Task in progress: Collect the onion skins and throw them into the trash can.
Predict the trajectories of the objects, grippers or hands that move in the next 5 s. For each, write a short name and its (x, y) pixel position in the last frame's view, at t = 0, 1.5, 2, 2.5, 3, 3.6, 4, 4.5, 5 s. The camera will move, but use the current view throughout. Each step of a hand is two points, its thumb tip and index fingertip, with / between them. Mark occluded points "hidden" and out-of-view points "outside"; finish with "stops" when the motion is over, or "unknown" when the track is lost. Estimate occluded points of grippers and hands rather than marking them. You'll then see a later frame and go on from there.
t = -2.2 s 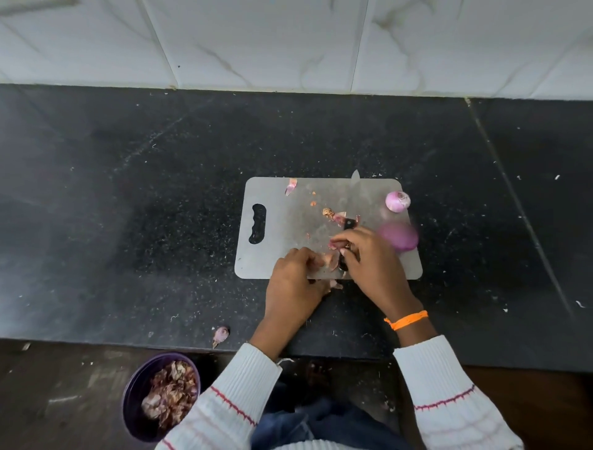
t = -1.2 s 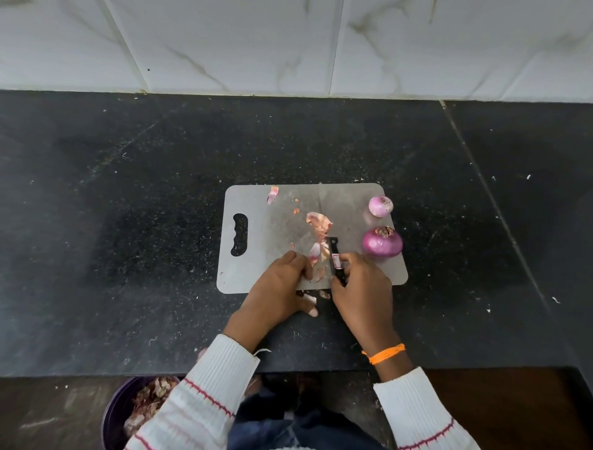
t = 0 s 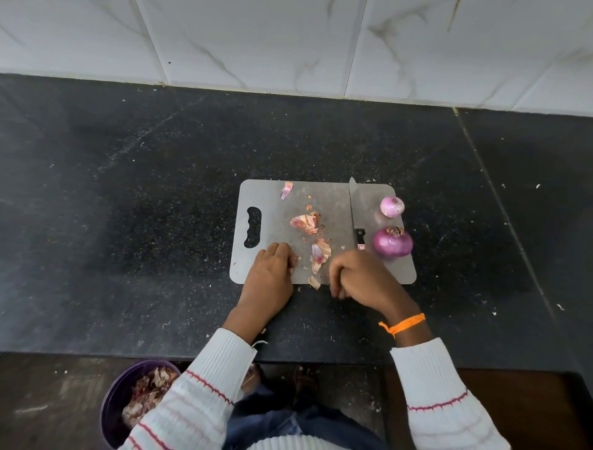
small bunch of onion skins: (313, 238) (313, 238) (313, 238) (299, 237) (299, 236) (295, 244) (292, 246) (326, 221) (333, 223)
left hand: (279, 269)/(290, 265) (282, 257)/(285, 252) (295, 272)/(275, 250) (300, 264)/(275, 222) (307, 270)/(270, 224) (258, 239)/(253, 209) (261, 245)/(268, 219) (290, 237)/(296, 202) (302, 265)/(321, 234)
right hand: (347, 274)/(329, 290) (336, 247)/(327, 259) (311, 193)/(296, 188) (319, 213)/(307, 202) (317, 221)/(325, 205) (292, 260)/(279, 210) (298, 275)/(292, 258) (326, 221)/(321, 212) (334, 221)/(327, 213)

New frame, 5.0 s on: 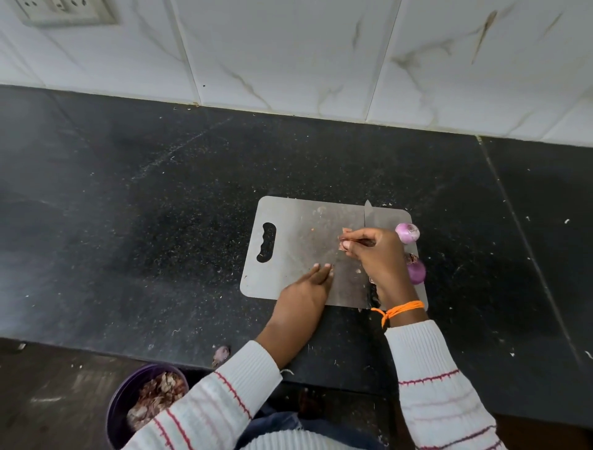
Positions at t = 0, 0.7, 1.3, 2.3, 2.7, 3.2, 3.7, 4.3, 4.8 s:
small bunch of onion skins: (345, 244) (335, 255) (112, 412) (124, 421) hidden hidden hidden hidden hidden
pinch of onion skin scraps: (321, 272) (316, 275) (86, 443) hidden hidden hidden hidden hidden hidden
pink onion end piece: (221, 355) (221, 355) (221, 355) hidden hidden hidden hidden (292, 278) (301, 284)
left hand: (311, 284)/(332, 254) (306, 280)/(318, 278) (87, 436)/(81, 428) (105, 431)/(101, 432) (90, 424)/(91, 412) (200, 373)/(201, 372) (264, 308)/(261, 311) (278, 280)/(295, 270) (287, 286)/(299, 273)
right hand: (346, 243)/(339, 234) (334, 257)/(332, 249) (115, 417)/(99, 413) (129, 410)/(125, 410) (93, 417)/(71, 422) (213, 373)/(188, 379) (336, 280)/(321, 280) (328, 287)/(359, 255) (317, 309)/(357, 283)

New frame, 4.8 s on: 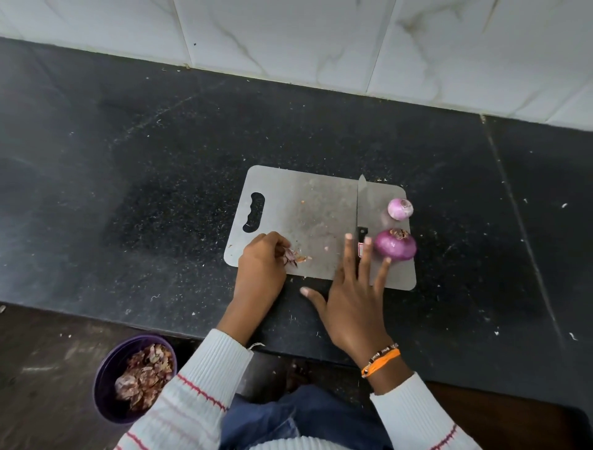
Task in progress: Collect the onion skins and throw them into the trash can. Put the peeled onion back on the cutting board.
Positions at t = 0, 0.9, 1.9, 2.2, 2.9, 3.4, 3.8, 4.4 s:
pink onion end piece: (288, 256) (265, 247) (85, 361) (94, 378) (104, 397) hidden hidden hidden
tiny onion skin flakes: (301, 259) (283, 258) (90, 360) (84, 384) (116, 372) hidden hidden hidden
left hand: (273, 258)/(286, 245) (259, 254)/(271, 232) (80, 342)/(80, 334) (70, 410)/(63, 402) (82, 401)/(80, 407) (13, 383)/(9, 374) (73, 302)/(73, 294) (335, 252)/(345, 250)
right hand: (302, 281)/(346, 258) (279, 299)/(276, 291) (81, 369)/(70, 365) (76, 391)/(65, 389) (111, 375)/(110, 374) (27, 369)/(7, 368) (89, 297)/(74, 290) (362, 242)/(352, 237)

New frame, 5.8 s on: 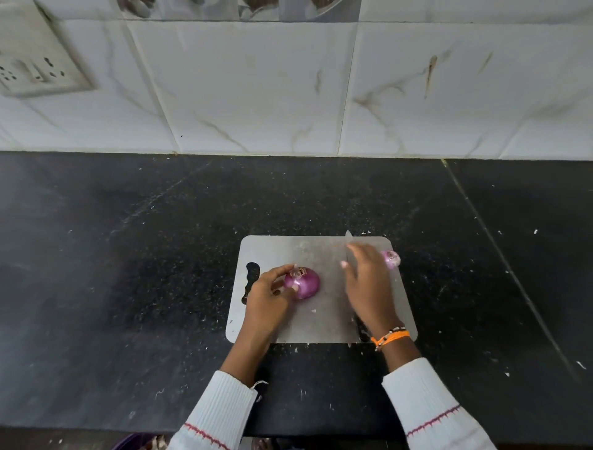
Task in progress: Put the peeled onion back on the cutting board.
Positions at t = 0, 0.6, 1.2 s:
small peeled pink onion: (391, 260) (337, 271) (330, 279)
left hand: (293, 286)/(295, 265) (306, 288)/(298, 258) (298, 294)/(292, 260)
right hand: (345, 262)/(348, 243) (338, 279)/(334, 255) (352, 291)/(348, 270)

